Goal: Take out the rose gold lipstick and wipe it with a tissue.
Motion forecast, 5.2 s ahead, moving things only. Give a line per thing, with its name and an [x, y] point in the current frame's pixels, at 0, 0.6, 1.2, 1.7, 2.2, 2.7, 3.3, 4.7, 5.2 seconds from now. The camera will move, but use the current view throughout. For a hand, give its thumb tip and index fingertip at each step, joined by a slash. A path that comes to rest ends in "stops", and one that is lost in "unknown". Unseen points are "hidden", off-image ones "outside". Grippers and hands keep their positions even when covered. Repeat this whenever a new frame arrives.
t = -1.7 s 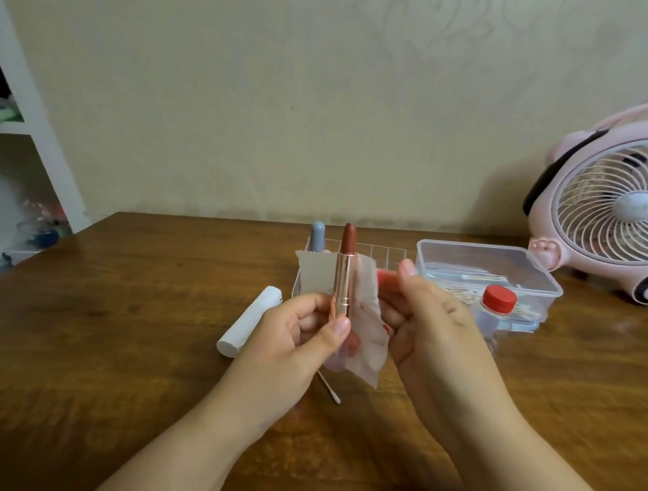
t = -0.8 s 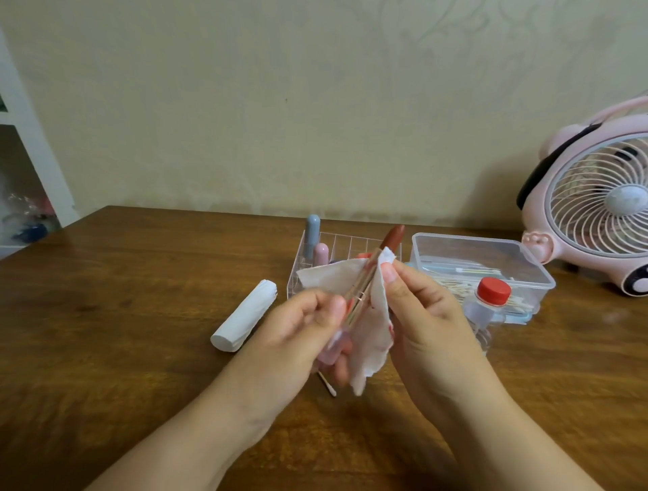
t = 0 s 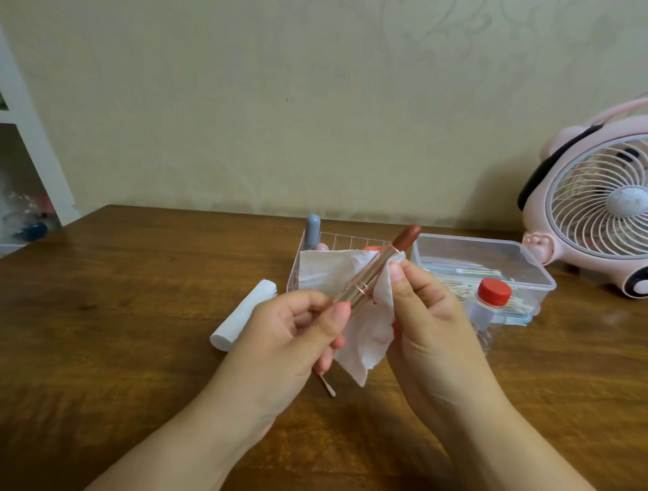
rose gold lipstick: [363, 286] [363, 281] [361, 281] [357, 279] [354, 279] [321, 279] [327, 300] [326, 286] [326, 286]
white tissue sheet: [362, 317] [364, 317] [356, 322] [353, 326] [355, 330] [365, 331] [395, 320] [370, 352] [380, 385]
purple and gold lipstick cap: hidden hidden hidden hidden hidden hidden [285, 392] [325, 313] [335, 329]
left hand: [354, 307]/[358, 326] [357, 316]/[351, 309] [346, 306]/[344, 301] [358, 305]/[341, 297] [353, 303]/[343, 299] [333, 311]/[334, 300] [334, 320]/[329, 314] [338, 321]/[355, 306] [348, 347]/[371, 316]
right hand: [383, 268]/[344, 269] [382, 273]/[347, 272] [376, 276]/[342, 277] [363, 276]/[334, 272] [365, 286]/[331, 280] [364, 280]/[355, 297] [391, 276]/[392, 276] [363, 317]/[367, 303] [348, 335]/[357, 323]

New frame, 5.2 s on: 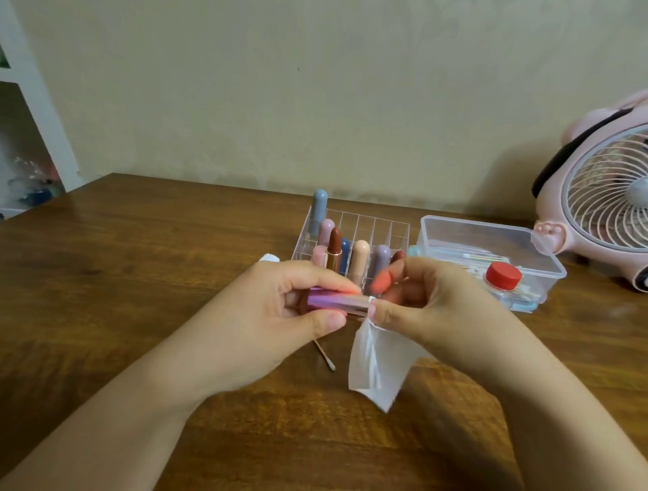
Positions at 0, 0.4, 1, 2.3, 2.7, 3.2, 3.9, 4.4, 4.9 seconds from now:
white tissue sheet: [382, 359] [374, 372] [371, 364] [368, 343] [367, 343] [369, 349] [370, 335] [370, 372] [370, 372]
purple and gold lipstick cap: [339, 302] [343, 288] [350, 288] [344, 284] [339, 286] [337, 297] [273, 310] [274, 311] [282, 316]
wooden cotton swab: [324, 354] [324, 354] [324, 354] [324, 354] [324, 354] [324, 354] [324, 354] [315, 328] [290, 386]
left hand: [352, 320]/[378, 289] [349, 307]/[357, 254] [343, 281]/[353, 267] [340, 298]/[356, 283] [344, 316]/[349, 278] [336, 317]/[339, 294] [278, 300]/[270, 303] [281, 290]/[271, 280] [272, 286]/[271, 283]
right hand: [353, 308]/[362, 297] [357, 292]/[356, 328] [352, 293]/[362, 276] [360, 282]/[358, 297] [356, 285]/[354, 301] [353, 289]/[353, 297] [344, 328]/[341, 310] [318, 332]/[321, 341] [317, 347]/[298, 333]

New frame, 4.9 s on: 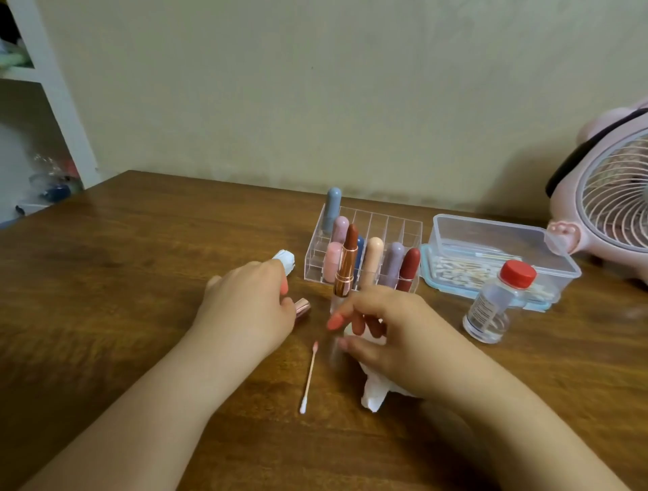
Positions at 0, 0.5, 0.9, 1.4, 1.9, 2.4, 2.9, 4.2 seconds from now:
purple and gold lipstick cap: [300, 309] [307, 323] stops
wooden cotton swab: [309, 377] [308, 353] [461, 223] [495, 299] [517, 349] stops
small clear plastic bottle: [496, 307] [496, 307] [496, 307] [496, 307] [488, 286] [500, 347] [479, 320] [450, 296]
red bottle cap: [517, 273] [517, 273] [517, 273] [517, 273] [512, 253] [522, 267] [535, 284] [514, 326]
left hand: [290, 280]/[289, 278] [276, 271]/[279, 269] [389, 295]/[398, 297] [531, 330]/[473, 264] [514, 301]/[487, 252] [540, 377]/[526, 308] [503, 341]/[496, 290] [470, 310]/[444, 267]
right hand: [334, 340]/[316, 326] [313, 341]/[304, 344] [463, 230]/[459, 225] [547, 302]/[545, 312] [513, 322]/[519, 329] [553, 293]/[547, 320] [522, 275]/[536, 276] [513, 316]/[519, 312]

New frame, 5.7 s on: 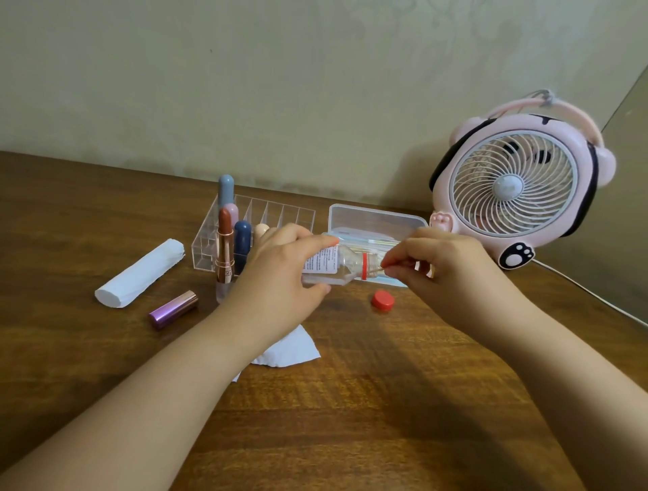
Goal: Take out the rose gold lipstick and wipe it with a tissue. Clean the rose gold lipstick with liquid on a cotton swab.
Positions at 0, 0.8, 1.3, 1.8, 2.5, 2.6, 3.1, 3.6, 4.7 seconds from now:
rose gold lipstick: [225, 256] [225, 256] [225, 256] [225, 256] [220, 234] [231, 230] [242, 229] stops
wooden cotton swab: [377, 271] [400, 258] [394, 270] [289, 226] [269, 220] [262, 213] [279, 201] [290, 204] [294, 204]
small clear plastic bottle: [329, 265] [334, 275] [343, 277] [325, 282] stops
left hand: [329, 278]/[338, 223] [345, 284]/[327, 245] [354, 285]/[330, 248] [225, 257]/[188, 224] [239, 246]/[233, 239] [246, 243]/[246, 238] [246, 246]/[258, 237] stops
right hand: [388, 276]/[381, 269] [413, 264]/[406, 260] [406, 277]/[398, 271] [296, 232]/[290, 228] [282, 232]/[268, 225] [278, 230]/[268, 222] [296, 213]/[286, 210] [305, 212]/[295, 212] [304, 211]/[296, 214]

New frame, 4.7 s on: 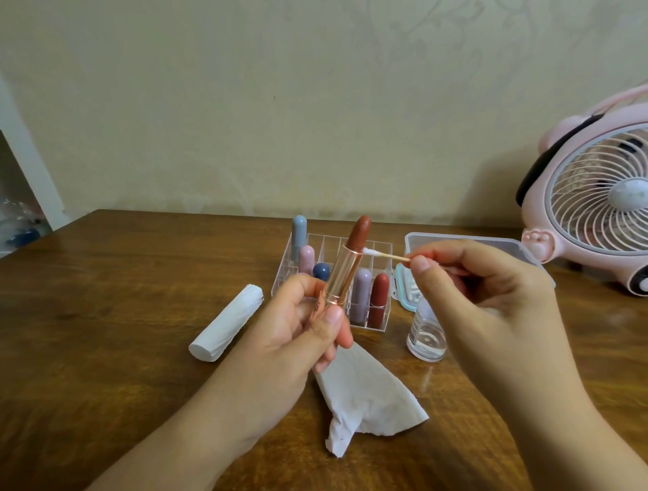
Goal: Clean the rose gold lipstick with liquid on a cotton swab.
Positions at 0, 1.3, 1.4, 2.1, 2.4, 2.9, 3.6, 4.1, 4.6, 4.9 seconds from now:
wooden cotton swab: [398, 258] [409, 256] [410, 256] [407, 257] [409, 257] [412, 255] [409, 256] [409, 253] [384, 279] [393, 256]
left hand: [347, 307]/[351, 288] [340, 306]/[373, 299] [341, 305]/[373, 291] [345, 313]/[355, 294] [347, 313]/[360, 294] [342, 310]/[362, 297] [357, 316]/[358, 298] [345, 311]/[376, 317] [340, 303]/[378, 317] [341, 306]/[379, 317]
right hand: [405, 262]/[403, 270] [423, 261]/[414, 269] [424, 260]/[416, 267] [421, 263]/[408, 268] [423, 261]/[412, 266] [426, 260]/[419, 264] [420, 260]/[412, 267] [418, 259]/[413, 266] [404, 282]/[391, 292] [406, 267]/[400, 269]

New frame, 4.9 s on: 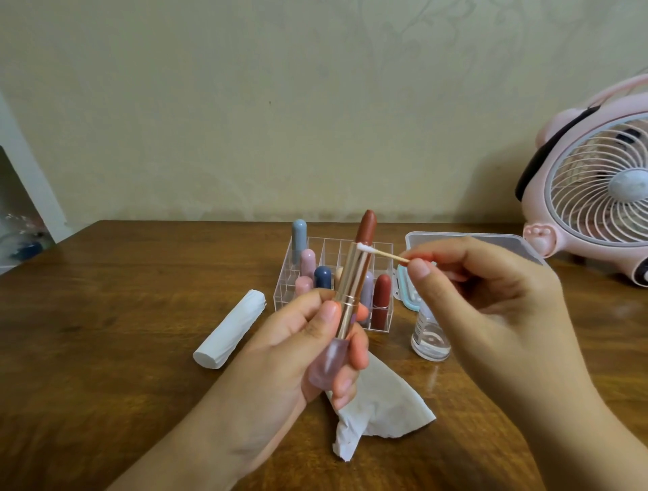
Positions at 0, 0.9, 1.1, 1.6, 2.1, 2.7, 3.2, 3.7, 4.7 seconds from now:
wooden cotton swab: [393, 257] [376, 287] [390, 257] [388, 261] [389, 263] [390, 262] [380, 277] [372, 297] [377, 275]
left hand: [343, 309]/[381, 319] [335, 304]/[375, 311] [338, 307]/[377, 316] [346, 295]/[374, 316] [349, 296]/[372, 314] [340, 304]/[368, 311] [338, 308]/[359, 306] [338, 307]/[362, 304] [335, 305]/[357, 299]
right hand: [406, 267]/[400, 270] [395, 293]/[381, 301] [407, 268]/[393, 271] [402, 275]/[389, 284] [393, 268]/[388, 290] [396, 266]/[387, 290] [394, 286]/[380, 295] [384, 301]/[374, 312] [390, 284]/[378, 303]

